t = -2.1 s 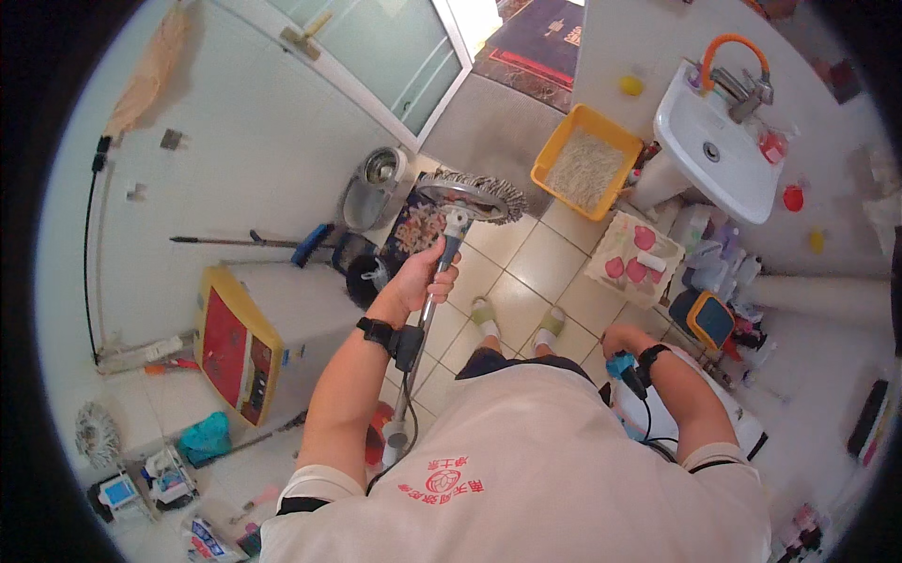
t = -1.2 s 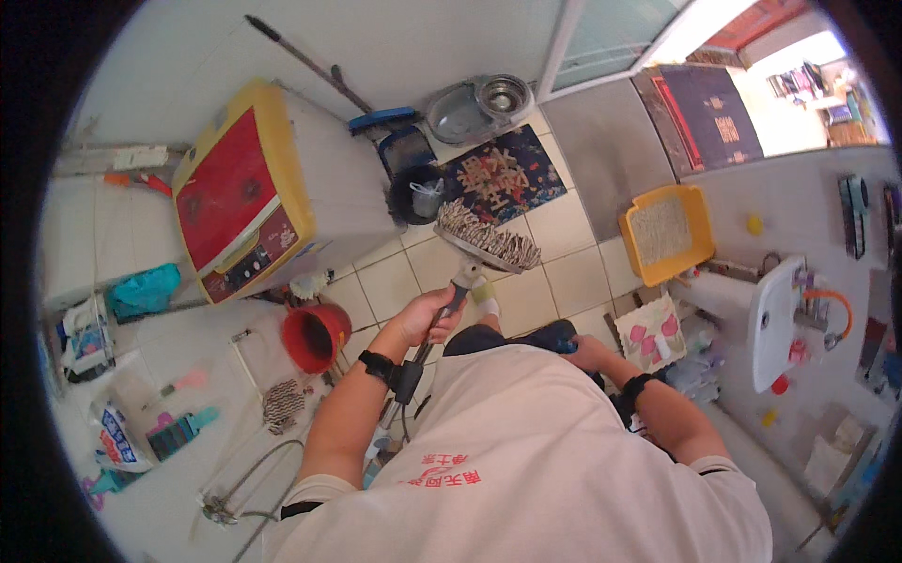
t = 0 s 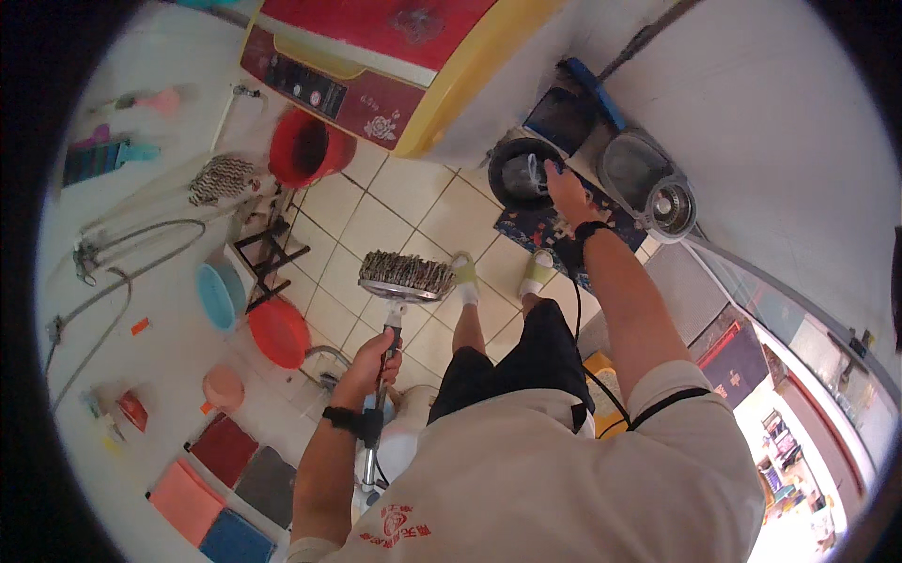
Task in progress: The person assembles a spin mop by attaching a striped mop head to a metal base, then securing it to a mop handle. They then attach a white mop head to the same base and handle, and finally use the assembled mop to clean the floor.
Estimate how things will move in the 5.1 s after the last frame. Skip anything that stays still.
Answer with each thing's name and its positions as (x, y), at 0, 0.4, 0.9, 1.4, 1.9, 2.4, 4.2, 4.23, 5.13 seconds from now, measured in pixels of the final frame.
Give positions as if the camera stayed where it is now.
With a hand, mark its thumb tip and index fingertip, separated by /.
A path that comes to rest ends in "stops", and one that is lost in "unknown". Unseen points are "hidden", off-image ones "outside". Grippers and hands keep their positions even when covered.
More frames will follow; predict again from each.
spin mop handle with round metal base: (397, 307) (389, 316) (383, 323) (355, 341) (347, 339) (330, 332) (299, 379) (302, 375) (348, 324)
dark gray striped mop head: (406, 272) (396, 286) (394, 281) (379, 291) (366, 323) (321, 328) (271, 378) (276, 373) (312, 321)
left hand: (387, 328)/(398, 347) (383, 337)/(394, 354) (372, 331)/(388, 357) (362, 353)/(361, 369) (357, 359)/(358, 358) (345, 353)/(346, 355) (330, 385)/(324, 334) (333, 380)/(327, 329) (370, 341)/(374, 306)
right hand: (548, 173)/(561, 171) (527, 162)/(541, 159) (533, 251)/(542, 247) (411, 322)/(415, 276) (325, 372)/(351, 325) (321, 430)/(325, 362) (288, 467)/(257, 421) (296, 465)/(268, 415) (295, 423)/(310, 389)

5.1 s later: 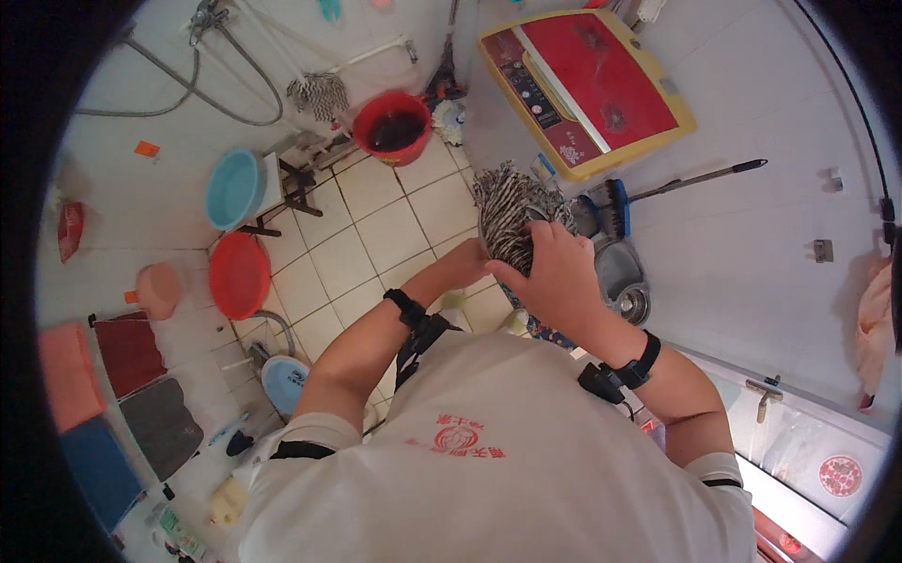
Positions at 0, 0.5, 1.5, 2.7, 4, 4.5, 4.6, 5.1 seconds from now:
spin mop handle with round metal base: (485, 248) (480, 250) (501, 267) (566, 276) (577, 282) (571, 277) stops
dark gray striped mop head: (519, 215) (521, 214) (540, 247) (606, 274) (617, 291) (614, 281) (611, 282) (605, 277)
left hand: (506, 265)/(516, 245) (514, 272)/(529, 245) (519, 283)/(532, 272) (571, 266)/(581, 273) (580, 275)/(590, 269) (577, 254)/(588, 263) (576, 251)/(584, 264) (568, 245)/(570, 265)
right hand: (491, 268)/(534, 244) (495, 275)/(526, 255) (530, 307)/(547, 289) (582, 272)/(589, 269) (593, 285)/(596, 282) (585, 284)/(592, 277) (582, 284)/(585, 273) (583, 280)/(586, 271)

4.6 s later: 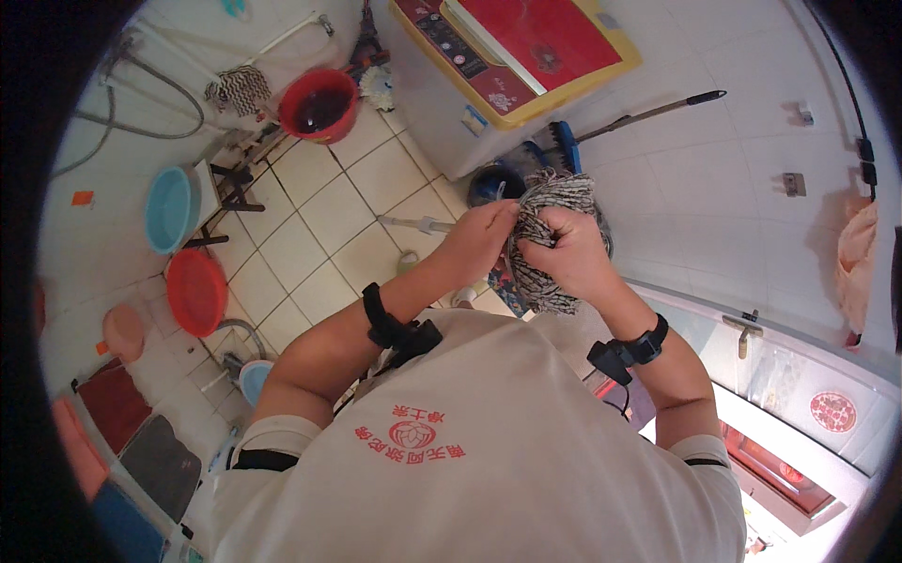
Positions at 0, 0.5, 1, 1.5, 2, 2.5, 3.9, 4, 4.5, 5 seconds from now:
spin mop handle with round metal base: (509, 236) (506, 234) (514, 235) (521, 213) (513, 218) (514, 215) (549, 198) (553, 196) (566, 211) (570, 211)
dark gray striped mop head: (558, 238) (550, 233) (559, 227) (566, 204) (558, 219) (561, 224) (593, 187) (597, 189) (607, 205) (609, 204)
left hand: (513, 208)/(526, 220) (503, 203)/(510, 224) (509, 203)/(520, 219) (525, 218)/(536, 193) (517, 243)/(528, 200) (519, 242)/(531, 198) (557, 216)/(562, 175) (559, 218)/(564, 177) (574, 235)/(582, 198) (580, 236)/(590, 195)
right hand: (524, 245)/(527, 232) (525, 240)/(526, 231) (534, 240)/(536, 233) (539, 226)/(547, 218) (535, 236)/(544, 226) (536, 238)/(546, 232) (556, 257)/(577, 253) (554, 259)/(573, 259) (570, 258)/(593, 256) (582, 253)/(608, 252)

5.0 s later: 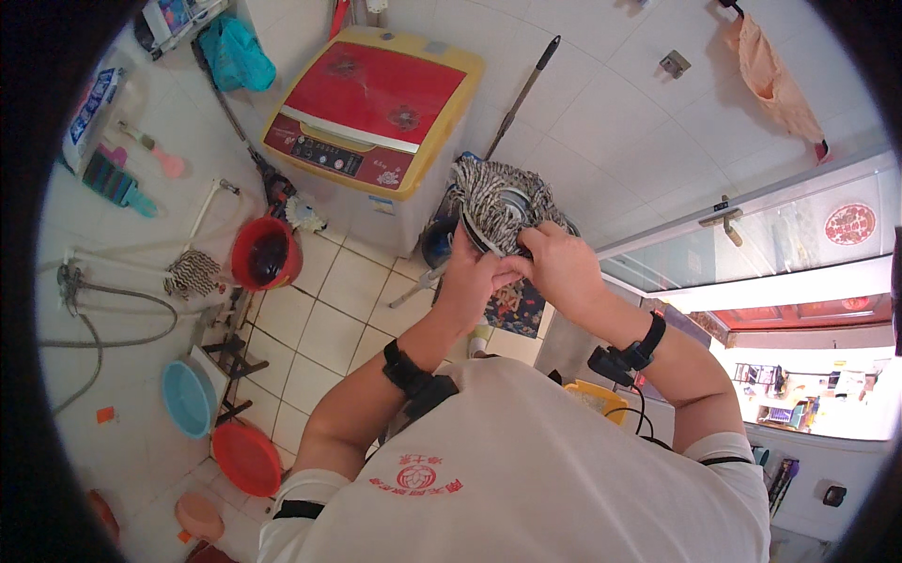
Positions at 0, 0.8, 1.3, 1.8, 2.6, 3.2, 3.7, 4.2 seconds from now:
spin mop handle with round metal base: (479, 236) (482, 232) (481, 234) (482, 236) (475, 243) (471, 244) (476, 266) (466, 269)
dark gray striped mop head: (506, 210) (506, 205) (505, 207) (506, 209) (497, 215) (482, 216) (478, 239) (493, 253)
left hand: (499, 252)/(489, 212) (501, 250)/(489, 210) (502, 254)/(492, 212) (500, 254)/(488, 213) (474, 245)/(462, 216) (486, 264)/(465, 233) (479, 261)/(464, 230) (465, 280)/(449, 237)
right hand: (507, 264)/(531, 249) (507, 260)/(530, 246) (510, 263)/(530, 249) (513, 271)/(525, 253) (507, 272)/(520, 258) (461, 257)/(505, 228) (467, 261)/(493, 239) (465, 263)/(489, 259)

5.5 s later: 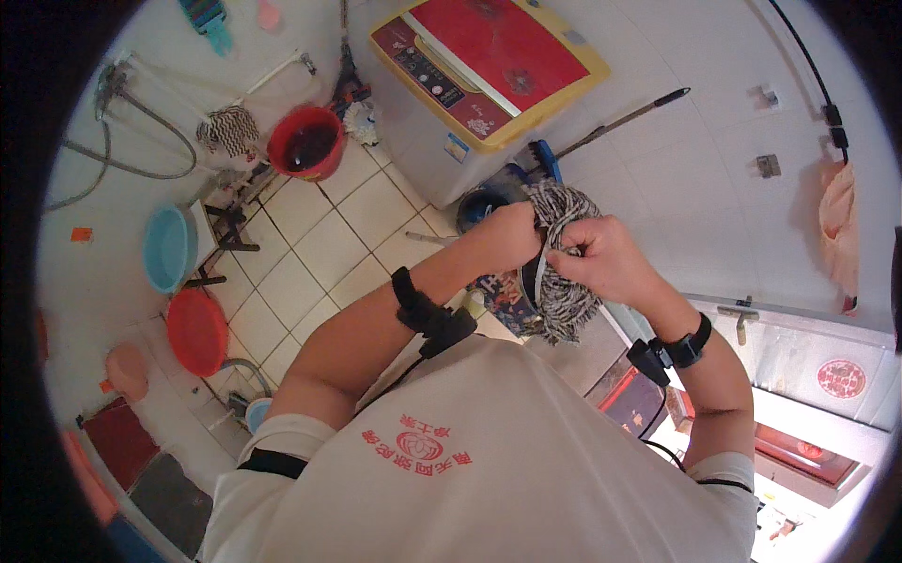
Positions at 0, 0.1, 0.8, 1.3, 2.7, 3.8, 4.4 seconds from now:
spin mop handle with round metal base: (533, 270) (535, 265) (470, 225) (384, 209) (359, 219) (314, 136) (320, 98)
dark gray striped mop head: (567, 256) (563, 246) (608, 227) (576, 239) (509, 239) (489, 216) (489, 216)
left hand: (542, 227)/(550, 210) (534, 229)/(533, 223) (441, 209)/(435, 207) (350, 199)/(355, 197) (330, 208)/(333, 205) (293, 159)/(284, 136) (275, 98)/(288, 98)
right hand: (556, 259)/(579, 259) (559, 254)/(584, 256) (649, 225)/(656, 242) (612, 231)/(608, 233) (517, 246)/(518, 248) (511, 218)/(514, 227) outside

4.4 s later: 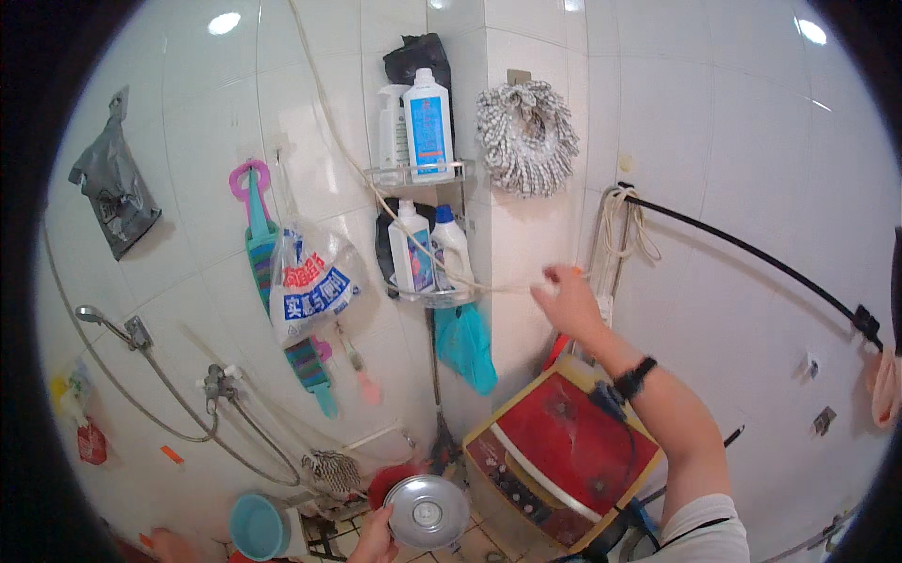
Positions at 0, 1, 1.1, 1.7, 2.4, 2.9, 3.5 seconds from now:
spin mop handle with round metal base: (427, 512) (440, 481) (440, 482) (423, 490) (450, 511) (516, 544) outside
white fluffy mop head: (526, 137) (532, 104) (531, 106) (549, 104) (598, 558) outside outside
left hand: (387, 506)/(398, 504) (411, 477)/(415, 472) (411, 477)/(415, 472) (396, 485)/(398, 476) (421, 486)/(441, 489) (493, 512)/(507, 516) (568, 544)/(575, 545)
right hand: (538, 290)/(549, 274) (533, 103)/(547, 94) (529, 106)/(544, 97) (529, 114)/(557, 106) outside outside outside

